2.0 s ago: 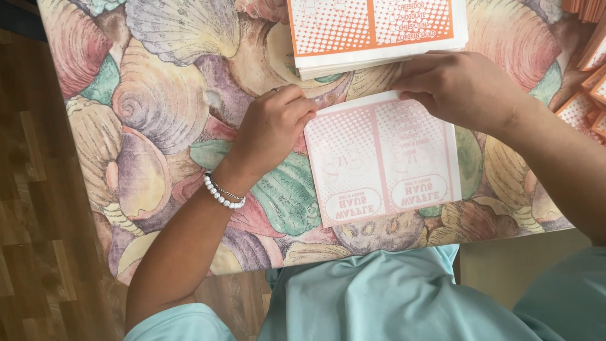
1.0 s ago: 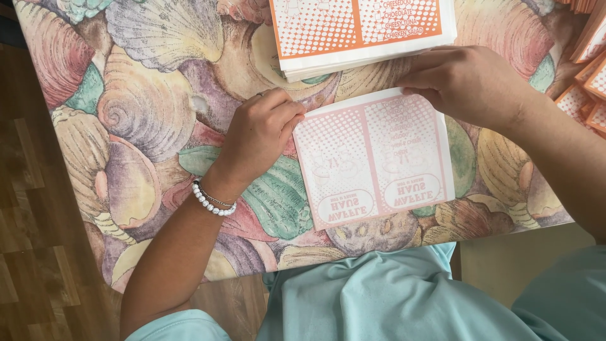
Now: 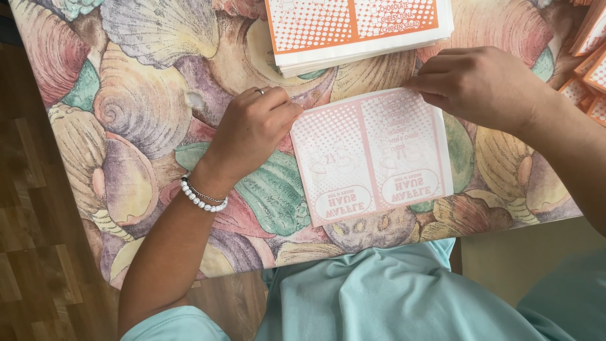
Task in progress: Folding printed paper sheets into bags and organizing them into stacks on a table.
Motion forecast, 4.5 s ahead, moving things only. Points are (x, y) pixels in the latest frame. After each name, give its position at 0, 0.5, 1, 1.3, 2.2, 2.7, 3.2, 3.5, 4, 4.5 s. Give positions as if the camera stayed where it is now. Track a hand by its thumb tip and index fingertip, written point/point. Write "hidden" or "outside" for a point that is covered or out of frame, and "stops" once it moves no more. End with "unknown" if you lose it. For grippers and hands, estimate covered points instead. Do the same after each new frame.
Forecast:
left hand: (290, 108)/(289, 119) (306, 115)/(308, 118) (308, 112)/(332, 99) (304, 115)/(334, 98) (299, 118)/(328, 100) (310, 130)/(316, 117) (324, 140)/(338, 105) (328, 140)/(338, 104) (335, 130)/(356, 99) (351, 130)/(357, 102)
right hand: (424, 88)/(409, 87) (427, 102)/(389, 96) (421, 101)/(354, 102) (421, 99)/(352, 104) (417, 92)/(343, 101) (416, 92)/(344, 102) (420, 101)/(375, 96) (421, 100)/(377, 94) (420, 100)/(377, 93) (423, 98)/(403, 88)

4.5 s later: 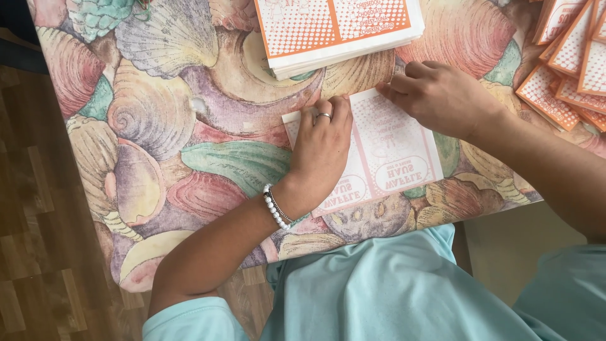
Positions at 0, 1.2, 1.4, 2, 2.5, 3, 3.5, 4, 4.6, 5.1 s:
orange and white printed Waffle Haus paper bag sheet: (363, 148) (366, 150) (366, 150) (363, 150) (363, 147) (431, 78) (415, 90) (395, 135) (367, 170) (354, 163)
left hand: (338, 125)/(342, 99) (307, 134)/(320, 105) (310, 135)/(328, 104) (311, 132)/(333, 103) (362, 126)/(358, 84) (370, 103)/(356, 103) (352, 111)/(342, 107) (350, 129)/(345, 118) (287, 137)/(281, 121) (304, 147)/(297, 116)
right hand: (401, 94)/(383, 86) (422, 87)/(413, 91) (367, 103)/(362, 108) (359, 110)/(356, 113) (415, 88)/(410, 91) (525, 29)/(469, 23) (512, 128)/(566, 9) (328, 104)/(330, 89) (311, 82)/(307, 77) (303, 102)/(300, 93)

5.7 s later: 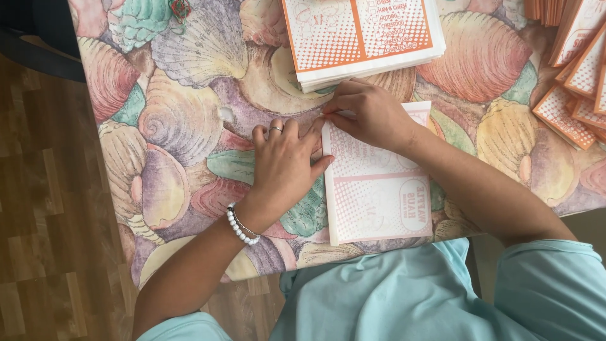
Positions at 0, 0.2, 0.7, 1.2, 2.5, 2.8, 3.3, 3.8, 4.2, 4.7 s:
left hand: (330, 159)/(319, 121) (328, 159)/(319, 122) (332, 158)/(324, 114) (333, 160)/(322, 124) (332, 157)/(345, 112) (336, 152)/(347, 114) (346, 147)/(350, 117) (347, 147)/(356, 119) (350, 148)/(362, 117) (350, 150)/(363, 118)
right hand: (329, 115)/(326, 111) (330, 116)/(326, 112) (336, 122)/(334, 124) (349, 127)/(354, 130) (359, 129)/(357, 129) (428, 112)/(416, 114) (415, 125)/(400, 121) (419, 124)/(391, 116) (419, 126)/(386, 116) (419, 125)/(394, 118)

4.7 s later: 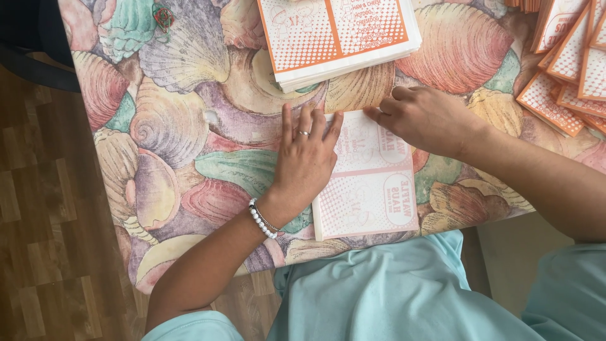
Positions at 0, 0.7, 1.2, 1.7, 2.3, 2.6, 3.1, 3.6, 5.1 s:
orange and white printed Waffle Haus paper bag sheet: (365, 171) (364, 173) (366, 174) (363, 175) (360, 174) (365, 167) (391, 95) (376, 135) (396, 122)
left hand: (331, 146)/(340, 114) (333, 141)/(349, 112) (332, 138)/(346, 114) (329, 139)/(337, 118) (331, 137)/(323, 116) (340, 126)/(329, 113) (330, 109)/(331, 97) (308, 101)/(317, 95) (368, 111)/(367, 85)
right hand: (397, 118)/(372, 113) (397, 118)/(400, 120) (373, 121)/(368, 121) (385, 125)/(381, 124) (404, 117)/(399, 117) (404, 111)/(423, 49) (402, 92)/(414, 81) (414, 115)/(411, 108) (393, 118)/(420, 51)

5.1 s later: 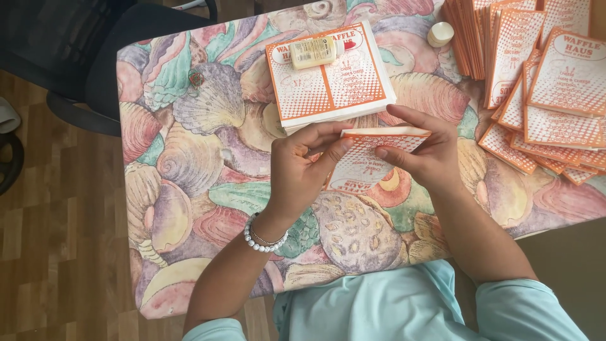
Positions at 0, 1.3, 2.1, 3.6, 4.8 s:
orange and white printed Waffle Haus paper bag sheet: (375, 154) (338, 146) (353, 147) (351, 155) (356, 168)
left hand: (351, 142)/(350, 125) (327, 125)/(335, 127) (326, 130)/(329, 127) (322, 128)/(325, 125) (332, 187)/(333, 169)
right hand: (375, 154)/(392, 105) (355, 161)/(364, 153) (390, 150)/(393, 139) (329, 156)/(339, 145) (345, 199)/(347, 195)

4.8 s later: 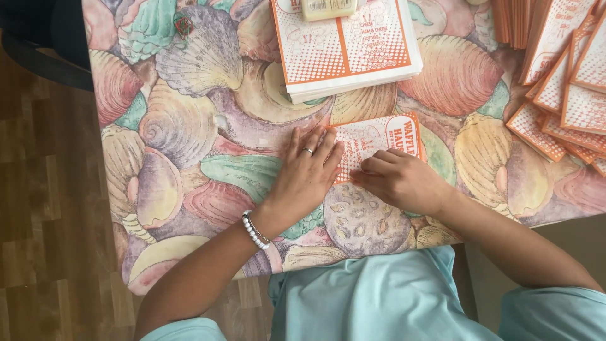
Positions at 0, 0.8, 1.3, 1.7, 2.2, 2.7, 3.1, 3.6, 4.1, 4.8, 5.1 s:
orange and white printed Waffle Haus paper bag sheet: (369, 148) (371, 149) (367, 150) (365, 147) (369, 150) (365, 151) (374, 148) (386, 164) (394, 96) outside outside
left hand: (340, 167)/(343, 147) (340, 180)/(348, 144) (339, 183)/(348, 144) (339, 183)/(349, 145) (338, 184)/(360, 145) (339, 184)/(355, 145) (346, 172)/(345, 136) (362, 138)/(354, 135) (341, 100)/(332, 101) (309, 100)/(308, 74) (300, 72)/(298, 71)
right hand: (355, 182)/(357, 177) (396, 178)/(393, 176) (381, 163)/(374, 150) (398, 129)/(386, 118) (385, 188)/(374, 178) (372, 145)/(350, 123) (412, 131)/(396, 116) (367, 145)/(370, 123) (436, 118)/(461, 64) outside (333, 83)/(335, 44)

